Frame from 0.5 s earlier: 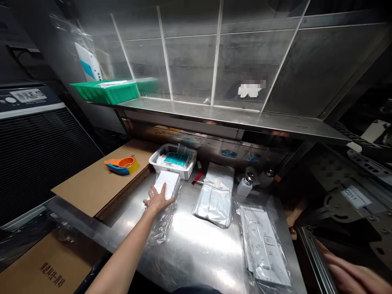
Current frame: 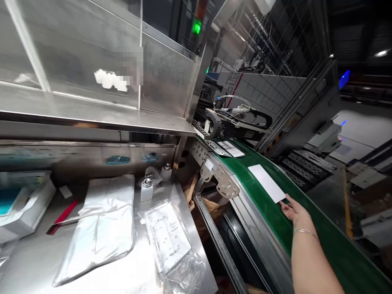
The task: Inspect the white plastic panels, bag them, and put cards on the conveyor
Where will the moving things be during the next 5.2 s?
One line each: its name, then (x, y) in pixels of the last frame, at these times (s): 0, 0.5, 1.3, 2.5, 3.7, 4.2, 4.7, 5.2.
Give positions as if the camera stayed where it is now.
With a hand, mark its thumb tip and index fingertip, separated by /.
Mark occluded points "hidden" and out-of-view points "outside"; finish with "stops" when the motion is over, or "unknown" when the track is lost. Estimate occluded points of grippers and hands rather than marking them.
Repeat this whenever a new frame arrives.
white plastic panel: (267, 183) (217, 185) outside outside outside outside outside outside
right hand: (282, 191)/(292, 198) (225, 189)/(226, 190) outside outside/(102, 255) (129, 222)/(134, 207) (110, 280)/(96, 289) (117, 279)/outside outside

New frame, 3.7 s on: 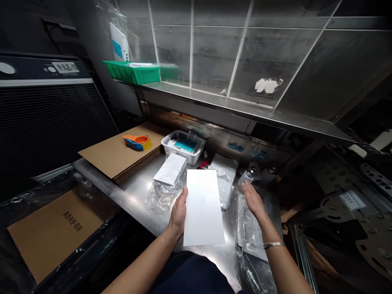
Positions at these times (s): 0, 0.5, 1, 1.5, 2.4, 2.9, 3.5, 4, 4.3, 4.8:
white plastic panel: (203, 207) (212, 200) (227, 208) (212, 205) (208, 217) (207, 219) (208, 224) (208, 230) (210, 230) (208, 213)
left hand: (188, 188)/(200, 191) (206, 192)/(209, 186) (236, 244)/(225, 202) (201, 204)/(206, 206) (209, 213)/(202, 193) (209, 214)/(202, 194) (212, 221)/(205, 199) (212, 225)/(203, 201) (213, 227)/(203, 199) (200, 228)/(205, 197)
right hand: (239, 183)/(241, 178) (227, 204)/(217, 203) (230, 207)/(213, 206) (216, 215)/(214, 211) (208, 231)/(208, 227) (207, 232)/(207, 229) (222, 198)/(218, 197) (212, 202)/(213, 200) (212, 207)/(214, 201) (208, 234)/(207, 230)

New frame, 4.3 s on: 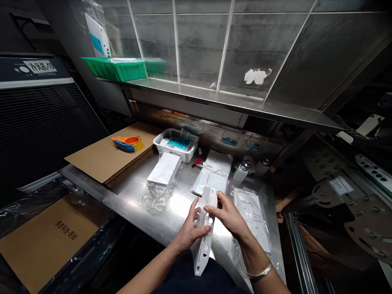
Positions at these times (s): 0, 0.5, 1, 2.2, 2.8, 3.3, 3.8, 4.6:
white plastic panel: (205, 229) (202, 212) (182, 192) (175, 188) (177, 196) (182, 200) (191, 204) (203, 199)
left hand: (208, 226)/(197, 198) (196, 228)/(198, 197) (166, 178)/(185, 184) (160, 184)/(178, 171) (162, 188)/(179, 182) (170, 195)/(184, 190) (188, 194)/(197, 200) (203, 199)/(207, 199)
right hand: (205, 206)/(208, 200) (203, 234)/(201, 230) (216, 222)/(211, 220) (174, 222)/(171, 218) (211, 198)/(209, 198) (207, 191)/(207, 201) (214, 194)/(211, 195) (217, 181)/(220, 186)

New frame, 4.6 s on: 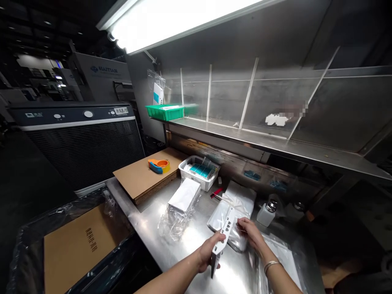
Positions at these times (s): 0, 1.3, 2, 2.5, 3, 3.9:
white plastic panel: (223, 237) hidden (283, 275) (285, 280) stops
white plastic panel: hidden hidden outside outside hidden (226, 239)
clear plastic bag: (230, 216) (198, 243) outside outside stops
right hand: (239, 218)/(242, 224) (183, 292)/outside (299, 276)/(291, 273) outside outside (256, 226)/(252, 235)

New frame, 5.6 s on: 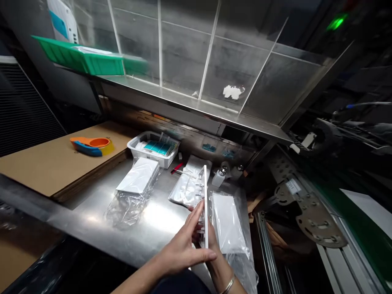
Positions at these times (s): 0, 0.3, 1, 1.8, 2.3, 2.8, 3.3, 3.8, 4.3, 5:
white plastic panel: (205, 208) (202, 209) (187, 211) (185, 222) (179, 212) (169, 202) (172, 203) (157, 245) (176, 213) (178, 212)
left hand: (214, 258)/(202, 204) (201, 227)/(198, 201) (166, 206)/(170, 202) (191, 219)/(176, 191) (176, 237)/(178, 200) (144, 182)/(167, 187) (142, 187)/(166, 189) (151, 223)/(168, 226) (173, 212)/(180, 217) (175, 208)/(180, 207)

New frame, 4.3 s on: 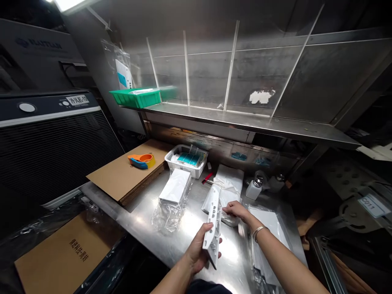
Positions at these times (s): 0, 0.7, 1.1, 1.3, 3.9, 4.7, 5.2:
white plastic panel: (213, 225) (213, 223) (205, 216) (226, 207) (153, 191) (176, 179) (186, 175)
clear plastic bag: (225, 194) (222, 199) (225, 200) (224, 200) (153, 206) (177, 187) (187, 180)
left hand: (209, 223)/(217, 229) (211, 219)/(215, 218) (206, 215)/(212, 210) (221, 213)/(222, 203) (144, 188)/(163, 186) unknown
right hand: (222, 208)/(227, 212) (225, 197)/(225, 202) (231, 191)/(233, 196) (233, 200)/(235, 204) (262, 229)/(275, 217) (358, 250)/(364, 237) unknown

